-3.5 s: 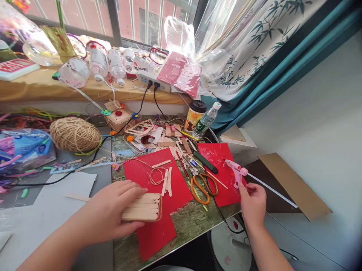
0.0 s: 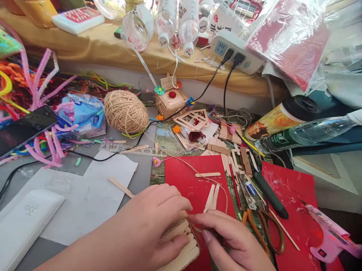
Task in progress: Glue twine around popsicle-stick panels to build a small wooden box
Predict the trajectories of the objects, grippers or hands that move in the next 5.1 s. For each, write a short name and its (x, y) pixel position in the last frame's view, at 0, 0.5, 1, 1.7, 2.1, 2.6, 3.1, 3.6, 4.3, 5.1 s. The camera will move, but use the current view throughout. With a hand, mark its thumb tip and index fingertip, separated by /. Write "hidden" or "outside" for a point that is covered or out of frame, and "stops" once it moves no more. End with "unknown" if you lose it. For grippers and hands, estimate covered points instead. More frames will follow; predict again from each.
popsicle-stick box: (175, 245) (176, 246) (178, 245) (177, 248) (173, 252) (173, 255) (176, 261) stops
length of jute twine: (223, 188) (224, 189) (230, 194) (237, 198) (239, 203) (243, 210) (247, 222) (243, 224) (242, 230) (236, 229)
left hand: (181, 232)/(190, 218) (183, 232)/(187, 228) (181, 229)/(191, 219) (185, 228)/(192, 227) (185, 230)/(192, 228) (185, 231)/(192, 225) (185, 231)/(191, 226) (184, 231)/(192, 227) (184, 231)/(188, 227) (184, 230)/(188, 227)
right hand: (207, 232)/(190, 220) (208, 232)/(192, 221) (208, 245)/(195, 239) (208, 247)/(193, 234) (208, 251)/(194, 235) (211, 256)/(197, 246) (218, 266)/(205, 266) (214, 267)/(206, 265) (208, 270)/(208, 258) outside/(209, 251)

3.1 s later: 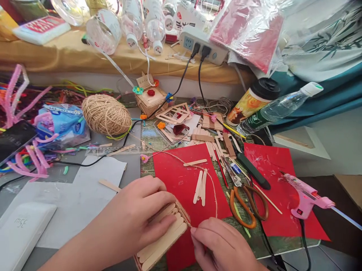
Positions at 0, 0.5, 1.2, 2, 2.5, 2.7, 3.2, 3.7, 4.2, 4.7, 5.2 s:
popsicle-stick box: (162, 236) (164, 233) (164, 235) (164, 235) (161, 237) (160, 237) (159, 237) (159, 235) (159, 236) (159, 238) (179, 228)
length of jute twine: (214, 190) (210, 193) (210, 197) (206, 198) (197, 187) (195, 184) (194, 183) (191, 181) (191, 182) (199, 187) (215, 209)
left hand: (170, 211)/(176, 206) (170, 211)/(176, 207) (170, 212)/(173, 208) (171, 211)/(173, 208) (171, 213)/(172, 208) (172, 214)/(173, 208) (171, 213)/(173, 207) (171, 212)/(172, 207) (170, 214)/(169, 208) (162, 202)/(160, 207) (181, 248)/(187, 242)
right hand: (203, 235)/(190, 236) (200, 237)/(190, 235) (195, 241)/(192, 229) (191, 248)/(191, 223) (200, 230)/(188, 224) (196, 224)/(182, 217) (196, 219)/(184, 215) (188, 211)/(175, 212) (194, 211)/(183, 211) (201, 215)/(201, 221) (193, 248)/(192, 243)

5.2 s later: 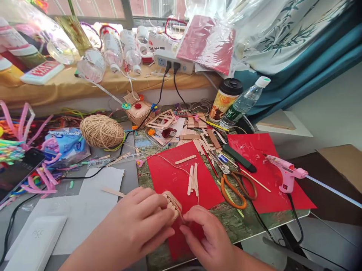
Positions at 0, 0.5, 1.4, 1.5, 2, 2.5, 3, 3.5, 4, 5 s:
pink hot glue gun: (287, 172) (287, 172) (287, 172) (287, 172) (287, 172) (287, 172) (287, 172) (290, 173) (295, 200) (220, 237)
length of jute twine: (196, 190) (197, 192) (197, 195) (197, 195) (198, 195) (200, 179) (189, 169) (204, 178) stops
left hand: (171, 224)/(175, 219) (173, 229)/(181, 218) (172, 227)/(179, 221) (173, 228)/(178, 224) (173, 227)/(178, 227) (171, 225)/(176, 228) (171, 226)/(177, 229) (168, 225)/(182, 220) (170, 234)/(177, 226) (168, 232)/(159, 237)
right hand: (184, 227)/(181, 221) (182, 232)/(179, 219) (183, 234)/(177, 226) (183, 235)/(176, 227) (185, 233)/(183, 221) (191, 200)/(186, 198) (192, 192)/(187, 191) (290, 175)/(302, 176) (271, 199)/(268, 191) (214, 239)/(213, 240)

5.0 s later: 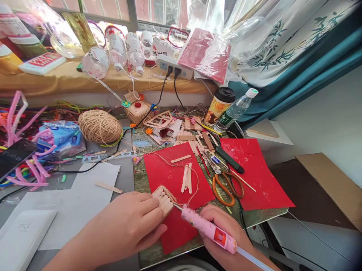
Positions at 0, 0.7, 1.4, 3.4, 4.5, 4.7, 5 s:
pink hot glue gun: (209, 230) (209, 230) (209, 230) (268, 177) stops
length of jute twine: (197, 176) (197, 176) (197, 176) (197, 176) (190, 191) stops
right hand: (204, 231)/(203, 231) (204, 230)/(205, 232) (204, 230)/(205, 232) (266, 191)/(277, 193) (180, 225)/(176, 204) (179, 227)/(174, 207) (179, 228)/(174, 208)

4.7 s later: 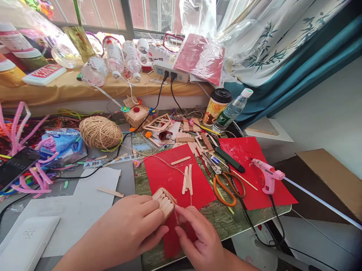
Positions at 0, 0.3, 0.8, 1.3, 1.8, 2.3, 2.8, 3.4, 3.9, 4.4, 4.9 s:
popsicle-stick box: (163, 204) (163, 204) (163, 203) (163, 203) (163, 206) (163, 205) (152, 219) (159, 218) (159, 183) (157, 178) (154, 178)
length of jute twine: (190, 193) (188, 192) (189, 192) (190, 192) (191, 193) (195, 171) stops
orange-handled scissors: (224, 181) (224, 181) (224, 181) (224, 181) (224, 181) (224, 181) (223, 180) (245, 193) (213, 230) (202, 235) (204, 217)
left hand: (165, 222)/(162, 226) (165, 223)/(161, 226) (166, 223)/(169, 220) (166, 222)/(176, 211) (164, 220)/(174, 208) (165, 222)/(174, 209) (133, 249)/(151, 178) (144, 251)/(168, 186) (157, 194)/(156, 169) (155, 186)/(153, 167) (155, 187)/(148, 163)
right hand: (180, 229)/(174, 208) (181, 230)/(175, 210) (180, 230)/(174, 210) (180, 230)/(172, 212) (180, 230)/(173, 212) (210, 216)/(203, 216) (231, 191)/(227, 177) (248, 217)/(235, 197) (222, 251)/(200, 245) (188, 253)/(182, 246) (186, 235)/(187, 211)

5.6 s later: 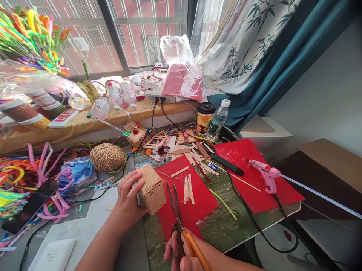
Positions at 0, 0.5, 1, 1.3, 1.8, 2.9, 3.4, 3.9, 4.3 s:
popsicle-stick box: (150, 189) (154, 189) (154, 189) (154, 189) (155, 190) (161, 220) stops
orange-handled scissors: (182, 232) (185, 220) (186, 218) (184, 215) (184, 215) (222, 197) (225, 198) stops
left hand: (152, 196)/(144, 180) (147, 196)/(151, 183) (148, 197)/(153, 183) (150, 197)/(155, 184) (151, 197)/(157, 184) (154, 244)/(166, 193) (155, 250)/(168, 194) stops
right hand: (174, 260)/(173, 250) (180, 219)/(179, 237) (178, 215)/(181, 228) (175, 210)/(181, 228) (178, 213)/(181, 232) (212, 204)/(206, 200) (187, 214)/(177, 203) (190, 219)/(179, 206) (191, 217)/(178, 206)

